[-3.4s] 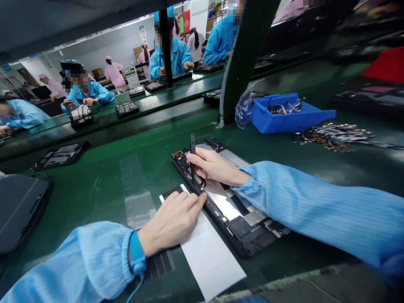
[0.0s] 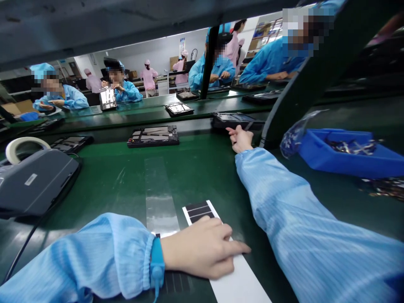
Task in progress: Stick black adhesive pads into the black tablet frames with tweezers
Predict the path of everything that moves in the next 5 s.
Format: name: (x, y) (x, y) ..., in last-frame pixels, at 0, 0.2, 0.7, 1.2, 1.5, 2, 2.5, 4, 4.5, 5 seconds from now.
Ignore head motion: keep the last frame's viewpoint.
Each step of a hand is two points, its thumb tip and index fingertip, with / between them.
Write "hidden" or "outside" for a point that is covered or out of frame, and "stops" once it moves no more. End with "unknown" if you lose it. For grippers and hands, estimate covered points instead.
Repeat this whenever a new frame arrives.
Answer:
black tweezers: hidden hidden (305, 235) (379, 261) (228, 213) (224, 207) (234, 206) (266, 195) stops
black tablet frame: (234, 121) (227, 124) (243, 179) (254, 213) stops
small black adhesive pad: hidden hidden hidden hidden hidden (201, 223) (209, 227) (228, 204) (227, 205) hidden
left hand: (233, 260)/(248, 249) (234, 259)/(248, 249) (233, 257)/(246, 249) (204, 216)/(198, 214) (201, 217)/(201, 215) (201, 219)/(201, 216) stops
right hand: (238, 122)/(235, 128) (225, 123)/(223, 132) (274, 201)/(273, 230) (339, 230)/(308, 261) (212, 221)/(210, 220) (209, 212)/(209, 216) (215, 208)/(223, 213) (237, 193)/(245, 204) (232, 193)/(241, 204) (233, 194)/(243, 205)

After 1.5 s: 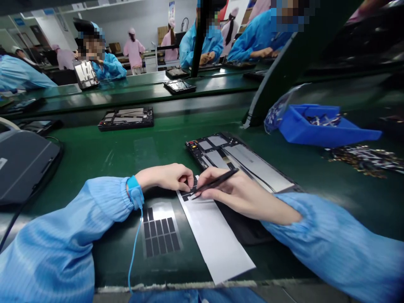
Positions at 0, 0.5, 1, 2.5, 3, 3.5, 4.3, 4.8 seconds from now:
black tweezers: (214, 183) (211, 179) (220, 176) (248, 164) (245, 164) (246, 164) (165, 190) (165, 189)
small black adhesive pad: hidden (190, 195) (197, 197) (214, 176) (213, 177) hidden hidden hidden
left hand: (189, 192)/(189, 189) (189, 193)/(190, 190) (190, 192)/(191, 191) (189, 191)/(191, 191) (189, 192)/(191, 192) (190, 191)/(191, 191) (153, 202)/(164, 191) (152, 205)/(163, 200)
right hand: (200, 192)/(198, 192) (197, 185)/(197, 188) (203, 180)/(210, 184) (223, 165)/(230, 174) (218, 166)/(226, 175) (219, 167)/(228, 176) (154, 199)/(156, 203) (153, 194)/(156, 199)

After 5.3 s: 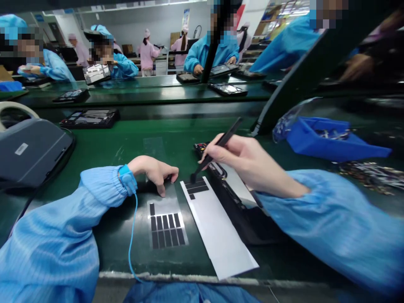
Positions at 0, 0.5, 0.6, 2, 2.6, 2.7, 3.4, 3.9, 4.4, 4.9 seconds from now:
black tweezers: (218, 147) (221, 153) (221, 150) (225, 147) (226, 148) (226, 148) (224, 149) (248, 216) (284, 199) hidden
black tablet frame: (237, 183) (237, 183) (237, 183) (237, 183) (237, 183) (237, 183) (237, 183) (264, 177) (247, 164) (174, 123)
left hand: (166, 195)/(172, 182) (203, 181)/(209, 180) (199, 180)/(208, 179) (200, 182)/(214, 173) (201, 187)/(216, 174) (203, 188)/(217, 177) (202, 195)/(214, 180) (204, 199)/(222, 187) (200, 194)/(218, 181) (198, 196)/(215, 181)
right hand: (204, 151)/(209, 157) (213, 150)/(219, 160) (212, 150)/(219, 159) (216, 143)/(221, 152) (219, 141)/(221, 151) (219, 141)/(221, 151) (216, 143)/(219, 151) (238, 208)/(241, 214) (272, 197)/(271, 180) (198, 132)/(195, 125)

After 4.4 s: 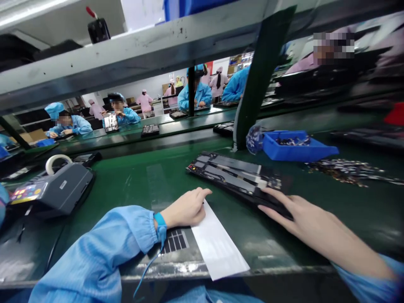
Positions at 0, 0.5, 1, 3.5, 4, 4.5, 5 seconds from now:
black tweezers: (275, 205) hidden hidden hidden hidden (227, 131) hidden
black tablet frame: (234, 177) (172, 152) (165, 148) (140, 151) stops
black tablet frame: (225, 129) (225, 129) (225, 129) (225, 129) (225, 129) (225, 129) (198, 134)
right hand: (263, 204)/(260, 189) (193, 156)/(189, 152) (185, 151)/(186, 151) unknown

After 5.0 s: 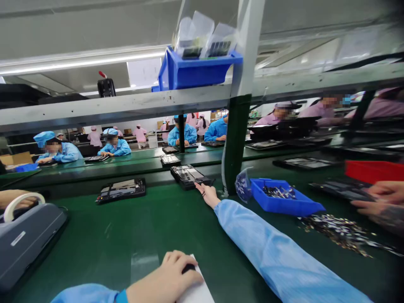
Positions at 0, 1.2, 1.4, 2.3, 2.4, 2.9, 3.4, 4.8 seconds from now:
black tweezers: hidden (298, 281) (276, 275) (203, 255) (203, 255) (199, 263) (198, 261) (232, 248)
black tablet frame: (191, 177) (225, 237) (227, 241) (234, 262) stops
small black adhesive pad: hidden hidden hidden hidden hidden (184, 287) (184, 287) (214, 260)
left hand: outside/(203, 288) (198, 299)/(205, 277) (196, 288)/(199, 273) (190, 269)/(193, 268) (189, 268)/(192, 269) (188, 268)/(188, 273) (189, 269)/(191, 273) (201, 262)/(215, 265)
right hand: (201, 178)/(198, 178) (272, 259)/outside unknown

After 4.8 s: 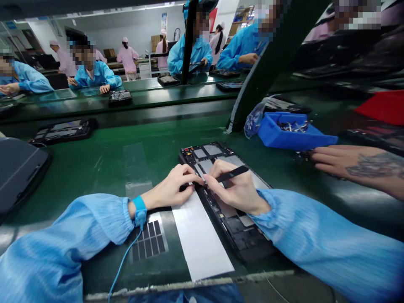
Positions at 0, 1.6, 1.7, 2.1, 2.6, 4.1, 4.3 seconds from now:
black tweezers: (227, 176) (144, 189) (158, 169) (212, 163) (202, 155) stops
black adhesive pad: hidden (128, 219) (138, 205) hidden hidden hidden hidden
right hand: (204, 175)/(215, 186) (128, 196)/(140, 200) (139, 179)/(154, 180) (198, 162)/(207, 169) (193, 155)/(199, 162) (195, 152)/(197, 157) (196, 151)/(199, 157)

